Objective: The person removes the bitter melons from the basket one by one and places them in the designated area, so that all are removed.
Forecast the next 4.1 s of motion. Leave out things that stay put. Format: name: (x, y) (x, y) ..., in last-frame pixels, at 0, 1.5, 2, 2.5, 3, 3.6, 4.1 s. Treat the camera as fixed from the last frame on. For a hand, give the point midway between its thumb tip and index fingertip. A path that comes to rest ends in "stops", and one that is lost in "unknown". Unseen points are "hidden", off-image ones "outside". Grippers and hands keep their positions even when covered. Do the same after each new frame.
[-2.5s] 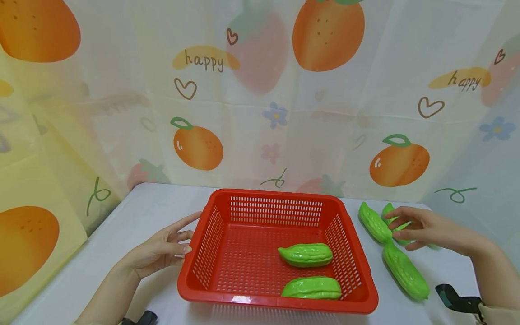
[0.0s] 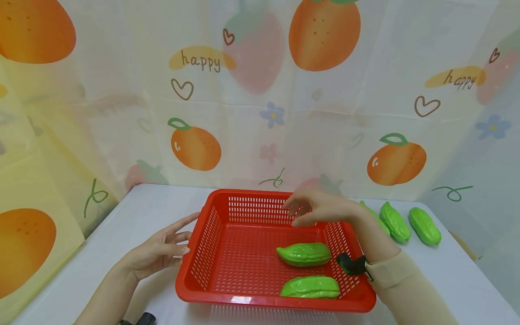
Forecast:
green bitter melon: (305, 254) (305, 254) (305, 255) (305, 256) (304, 255) (297, 244) (291, 237)
right hand: (283, 217) (291, 245) (296, 251) (297, 253) (296, 252) (288, 243) (282, 235)

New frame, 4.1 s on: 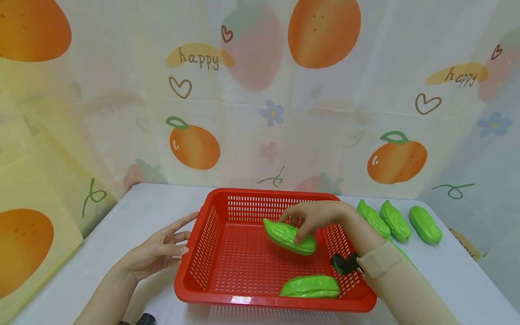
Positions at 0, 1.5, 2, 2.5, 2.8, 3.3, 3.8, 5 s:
green bitter melon: (291, 237) (318, 201) (342, 202) (369, 209) (387, 215) (412, 228) (425, 246) (432, 271)
right hand: (282, 234) (310, 195) (336, 197) (363, 201) (381, 206) (406, 218) (420, 233) (424, 258)

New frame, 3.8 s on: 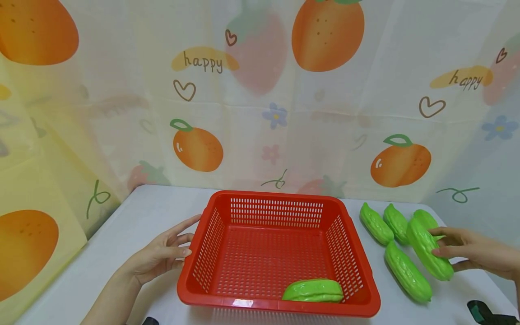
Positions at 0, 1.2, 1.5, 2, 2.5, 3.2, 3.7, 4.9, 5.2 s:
green bitter melon: (430, 250) (437, 275) stops
right hand: (425, 237) (428, 263) (427, 263) (427, 262) (427, 262) (432, 255) (423, 238) (371, 233) (356, 239)

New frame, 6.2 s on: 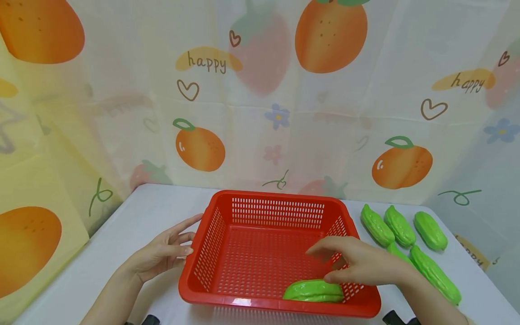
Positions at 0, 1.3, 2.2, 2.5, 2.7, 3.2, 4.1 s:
green bitter melon: (314, 292) (313, 292) (309, 290) (307, 286) (305, 283) (302, 275) (303, 253)
right hand: (309, 267) (301, 288) (301, 289) (298, 285) (297, 282) (291, 271) (293, 246)

